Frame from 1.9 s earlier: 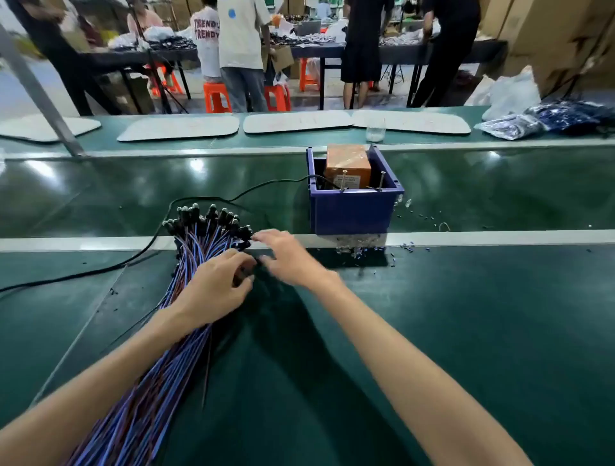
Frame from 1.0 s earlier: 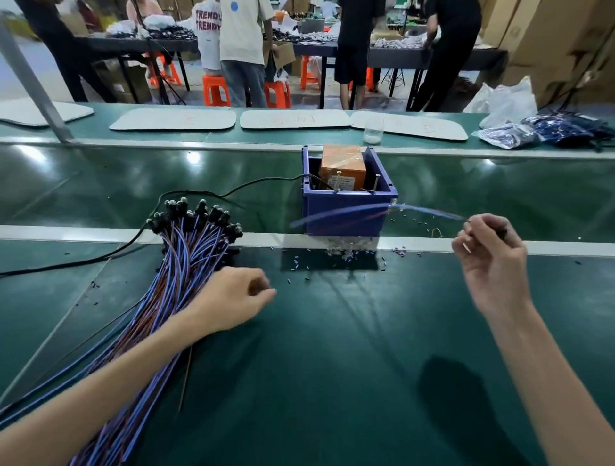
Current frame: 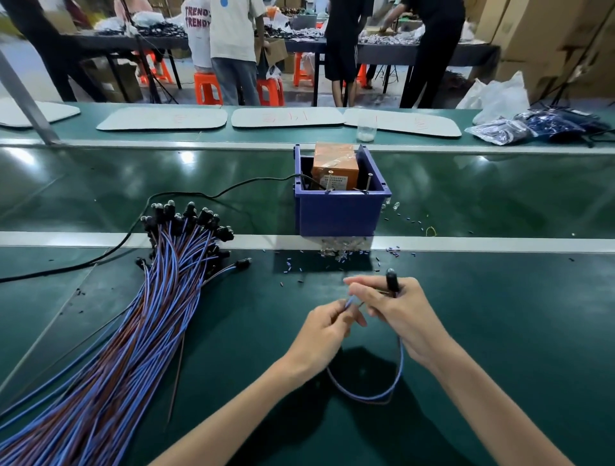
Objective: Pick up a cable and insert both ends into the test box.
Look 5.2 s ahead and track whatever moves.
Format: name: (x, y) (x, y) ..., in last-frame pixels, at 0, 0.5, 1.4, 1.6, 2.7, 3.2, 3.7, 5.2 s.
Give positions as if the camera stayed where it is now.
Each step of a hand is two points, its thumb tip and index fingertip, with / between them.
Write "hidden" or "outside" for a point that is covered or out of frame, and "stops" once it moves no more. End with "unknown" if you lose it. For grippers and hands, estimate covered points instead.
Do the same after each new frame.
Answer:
blue and brown cable with black lamp socket: (370, 398) (360, 398) (358, 307) (353, 312) (356, 304) (347, 306) (350, 289) (363, 256)
left hand: (355, 305)/(364, 325) (336, 295)/(349, 311) (341, 230)/(347, 236) (338, 228)/(336, 243) (325, 224)/(328, 236) (333, 225)/(332, 236) (314, 215)/(311, 219) (313, 203)/(322, 201)
right hand: (350, 289)/(346, 286) (366, 277)/(353, 285) (341, 233)/(338, 229) (337, 245)/(331, 236) (335, 243)/(336, 243) (326, 249)/(329, 248) (360, 229)/(363, 230) (384, 211)/(378, 207)

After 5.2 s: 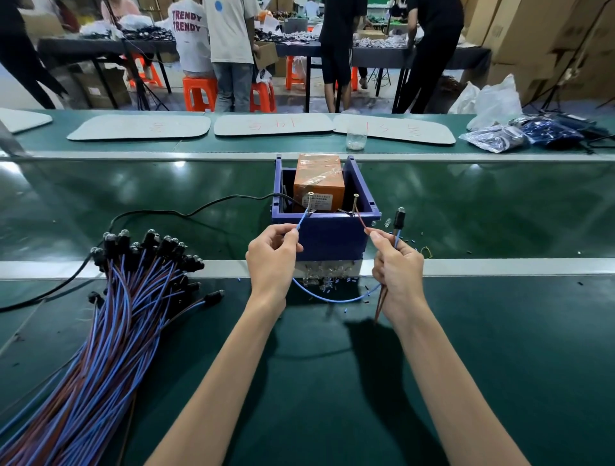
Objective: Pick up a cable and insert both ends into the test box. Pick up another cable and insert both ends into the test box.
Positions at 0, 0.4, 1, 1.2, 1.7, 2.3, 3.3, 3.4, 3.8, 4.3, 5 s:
blue and brown cable with black lamp socket: (346, 301) (345, 303) (347, 322) (357, 331) (420, 291) (477, 261) (485, 285) stops
blue and brown cable with black lamp socket: (179, 313) (179, 313) (179, 313) (179, 313) (179, 313) hidden (225, 296) (233, 299) (312, 267) (345, 295) (345, 337)
left hand: (292, 229)/(301, 228) (295, 230)/(303, 228) (321, 245)/(330, 244) (325, 241)/(340, 245) (349, 282)/(347, 304) (219, 292)/(206, 281) (336, 245)/(343, 226) (341, 246)/(349, 229) (272, 250)/(292, 253) (249, 225)/(269, 234) (322, 237)/(337, 232)
right hand: (373, 236)/(366, 233) (370, 235)/(368, 235) (355, 242)/(345, 242) (343, 242)/(329, 255) (467, 242)/(459, 249) (415, 296)/(412, 295) (340, 233)/(313, 241) (347, 231)/(326, 239) (395, 219)/(381, 231) (399, 220)/(396, 235) (319, 272)/(317, 267)

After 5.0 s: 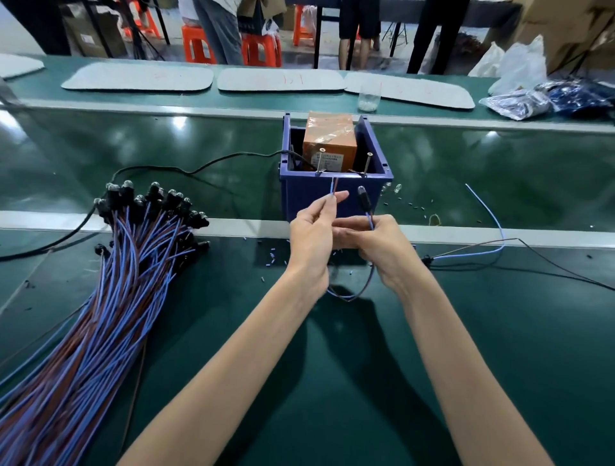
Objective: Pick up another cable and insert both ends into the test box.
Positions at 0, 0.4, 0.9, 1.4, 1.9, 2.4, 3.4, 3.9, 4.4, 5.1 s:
blue and brown cable with black lamp socket: (351, 296) (361, 299) (356, 307) (363, 277) (365, 266) (365, 266) (362, 265) (363, 266) (361, 268) (358, 280)
left hand: (332, 197)/(348, 192) (337, 202)/(353, 198) (320, 204)/(337, 202) (293, 197)/(298, 179) (291, 200)/(296, 179) (303, 188)/(301, 177) (292, 193)/(305, 185) (292, 196)/(307, 186) (294, 194)/(308, 185) (308, 202)/(325, 186)
right hand: (327, 232)/(325, 227) (335, 226)/(340, 228) (335, 223)/(344, 226) (376, 196)/(374, 187) (389, 202)/(385, 186) (385, 200)/(380, 183) (385, 197)/(378, 184) (383, 198)/(376, 186) (375, 201)/(367, 189) (368, 200)/(357, 186)

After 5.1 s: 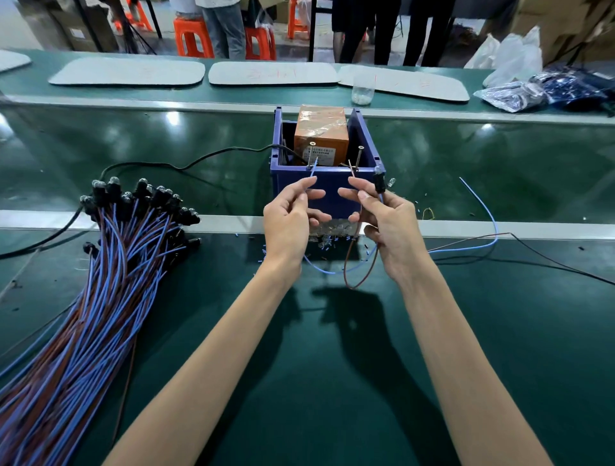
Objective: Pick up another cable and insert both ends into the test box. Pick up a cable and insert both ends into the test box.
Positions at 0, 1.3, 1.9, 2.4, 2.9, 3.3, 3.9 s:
blue and brown cable with black lamp socket: (348, 274) (353, 262) (357, 257) (411, 275) (489, 257) (497, 263) (497, 263)
left hand: (298, 196)/(316, 180) (287, 199)/(292, 171) (283, 194)/(285, 168) (314, 203)/(334, 201) (224, 254)/(207, 237) (211, 262)/(207, 256) (331, 162)/(354, 190)
right hand: (359, 194)/(348, 180) (376, 190)/(368, 175) (376, 188)/(374, 176) (473, 179)/(448, 194) (417, 256)/(408, 259) (398, 243)/(401, 228) (333, 201)/(329, 195)

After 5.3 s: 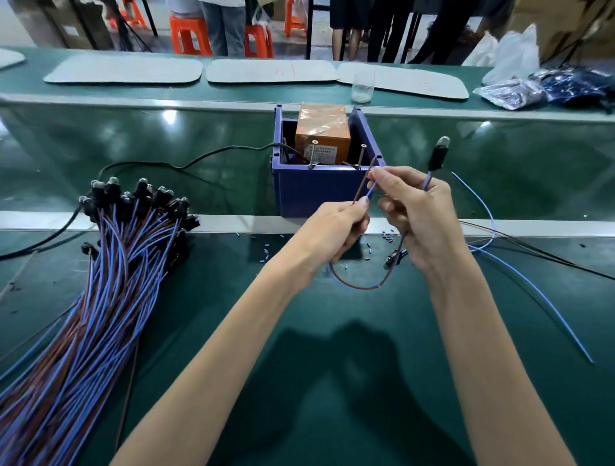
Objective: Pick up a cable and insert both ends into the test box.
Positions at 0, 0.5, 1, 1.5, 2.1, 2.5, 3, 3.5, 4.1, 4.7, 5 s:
blue and brown cable with black lamp socket: (363, 286) (357, 292) (341, 285) (369, 259) (368, 261) (369, 260) (368, 264) (368, 270) (361, 275) (359, 269) (365, 265)
left hand: (367, 195)/(362, 227) (322, 179)/(344, 185) (311, 167)/(324, 164) (287, 183)/(288, 158) (292, 181)/(296, 180) (292, 181)/(301, 179) (294, 183)/(299, 182) (301, 187)/(306, 185) (308, 185)/(313, 187) (303, 181)/(315, 182) (297, 181)/(311, 180)
right hand: (371, 174)/(369, 176) (342, 194)/(337, 191) (338, 196)/(348, 194) (393, 184)/(397, 164) (379, 193)/(367, 179) (379, 193)/(366, 180) (374, 195)/(361, 181) (369, 197)/(354, 184) (364, 196)/(353, 181) (367, 193)/(358, 181) (376, 193)/(366, 186)

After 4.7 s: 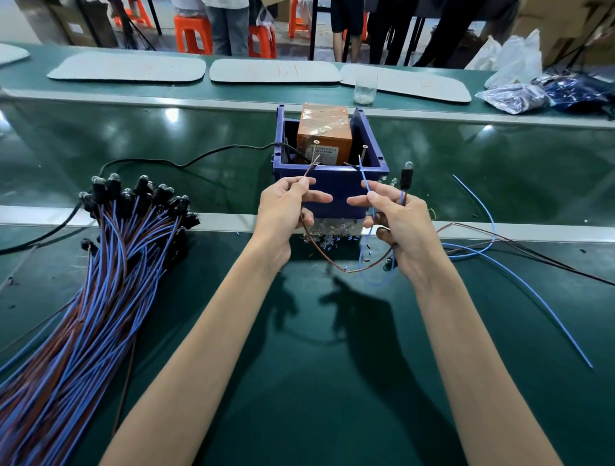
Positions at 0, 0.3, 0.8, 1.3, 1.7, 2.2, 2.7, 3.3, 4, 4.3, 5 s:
blue and brown cable with black lamp socket: (357, 269) (364, 264) (369, 257) (370, 254) (378, 259) (499, 132) (483, 257) (497, 278) stops
blue and brown cable with black lamp socket: hidden hidden hidden hidden hidden hidden hidden hidden (317, 242) (328, 209) (345, 208)
left hand: (304, 180)/(315, 181) (298, 180)/(311, 179) (290, 177)/(303, 176) (286, 179)/(298, 176) (330, 186)/(324, 239) (277, 212)/(260, 225) (222, 236)/(211, 225) (213, 239)/(202, 225) (363, 216)/(368, 204) (363, 180)/(372, 232) (243, 180)/(263, 183)
right hand: (368, 194)/(359, 182) (376, 194)/(367, 187) (387, 195)/(379, 187) (393, 196)/(383, 188) (417, 187)/(407, 215) (441, 165)/(447, 144) (408, 250)/(392, 248) (370, 227)/(374, 231) (318, 234)/(309, 225) (374, 176)/(368, 177) (451, 175)/(453, 185)

